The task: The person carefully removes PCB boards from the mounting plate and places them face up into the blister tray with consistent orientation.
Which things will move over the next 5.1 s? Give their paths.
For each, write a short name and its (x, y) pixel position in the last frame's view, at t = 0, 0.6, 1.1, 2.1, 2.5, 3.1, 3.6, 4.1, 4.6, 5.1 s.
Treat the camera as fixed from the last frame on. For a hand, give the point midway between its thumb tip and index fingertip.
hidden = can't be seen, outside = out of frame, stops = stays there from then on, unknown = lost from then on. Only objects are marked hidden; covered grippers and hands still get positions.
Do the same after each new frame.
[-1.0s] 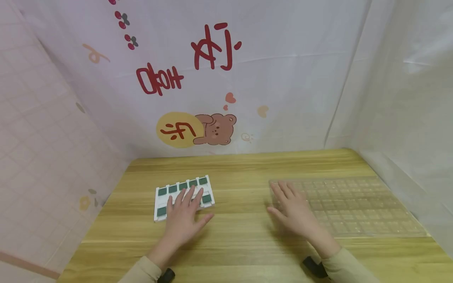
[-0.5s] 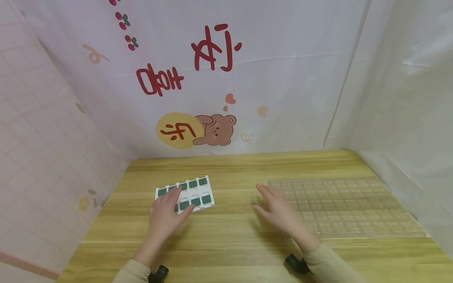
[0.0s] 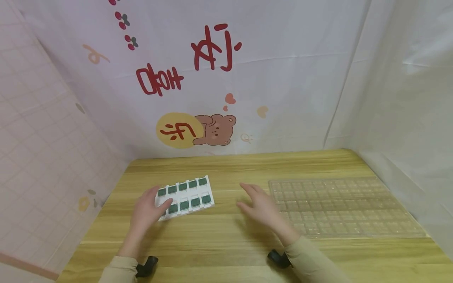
white plastic mounting plate: (184, 198) (184, 198) (184, 198) (184, 198) (184, 198) (186, 200) (187, 202) (190, 204) (195, 204) (201, 204)
small green PCB board: (202, 182) (202, 182) (202, 182) (202, 182) (202, 182) (206, 183) (208, 186) (212, 188) (216, 188) (223, 189)
small green PCB board: (206, 200) (206, 200) (206, 200) (206, 200) (206, 200) (208, 202) (210, 206) (214, 208) (218, 209) (225, 210)
left hand: (163, 194) (153, 197) (152, 200) (155, 202) (155, 204) (157, 204) (159, 205) (162, 206) (166, 205) (173, 204)
right hand: (240, 194) (232, 190) (226, 189) (218, 187) (216, 186) (213, 188) (215, 195) (218, 201) (222, 201) (230, 202)

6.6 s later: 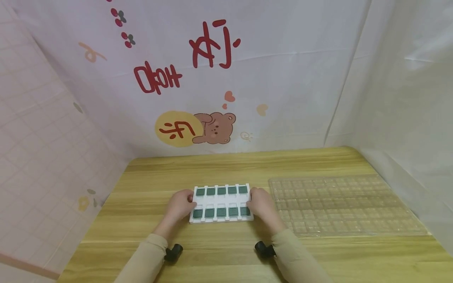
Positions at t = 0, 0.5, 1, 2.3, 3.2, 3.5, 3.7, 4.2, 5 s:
white plastic mounting plate: (222, 203) (226, 203) (230, 204) (235, 205) stops
small green PCB board: (243, 189) (248, 191) (252, 191) (256, 192) stops
small green PCB board: (245, 211) (250, 213) (255, 213) (260, 214) stops
left hand: (193, 204) (198, 205) (201, 205) (206, 205) (206, 201) (204, 195) (205, 192) (210, 192) (214, 196)
right hand: (252, 204) (257, 205) (262, 206) (267, 206) (264, 205) (263, 196) (264, 192) (261, 188) (258, 192)

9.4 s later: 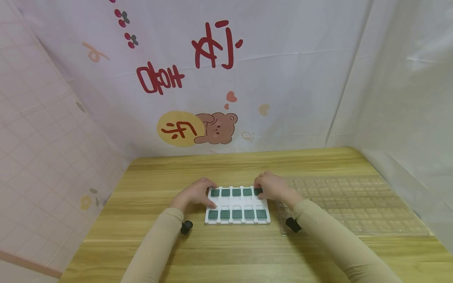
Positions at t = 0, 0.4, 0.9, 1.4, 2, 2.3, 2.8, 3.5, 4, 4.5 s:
small green PCB board: (258, 191) (258, 191) (260, 190) (268, 185) (277, 180) (280, 179) (282, 178) (279, 181) stops
right hand: (258, 195) (258, 195) (260, 193) (267, 188) (278, 183) (281, 182) (283, 181) (281, 183) stops

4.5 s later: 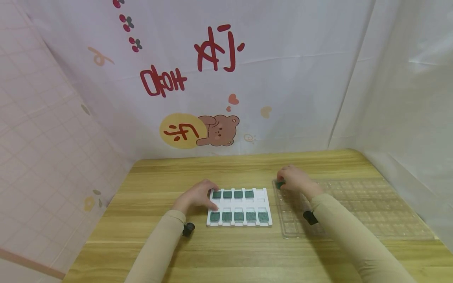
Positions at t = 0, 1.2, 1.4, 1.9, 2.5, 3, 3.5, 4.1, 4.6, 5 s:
right hand: (281, 187) (281, 180) (279, 182) (273, 188) (265, 203) (263, 211) (265, 217) stops

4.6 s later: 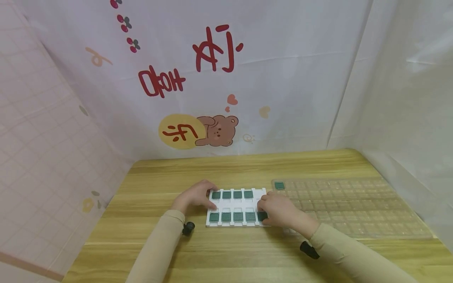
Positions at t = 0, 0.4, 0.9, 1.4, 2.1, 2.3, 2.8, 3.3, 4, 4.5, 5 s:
small green PCB board: (263, 216) (262, 217) (261, 219) (261, 219) (263, 213) (267, 210) (277, 206) (282, 200) (287, 193) (289, 186) (291, 183)
right hand: (265, 220) (265, 220) (264, 223) (263, 222) (265, 216) (268, 214) (277, 210) (282, 203) (288, 196) (290, 190) (291, 188)

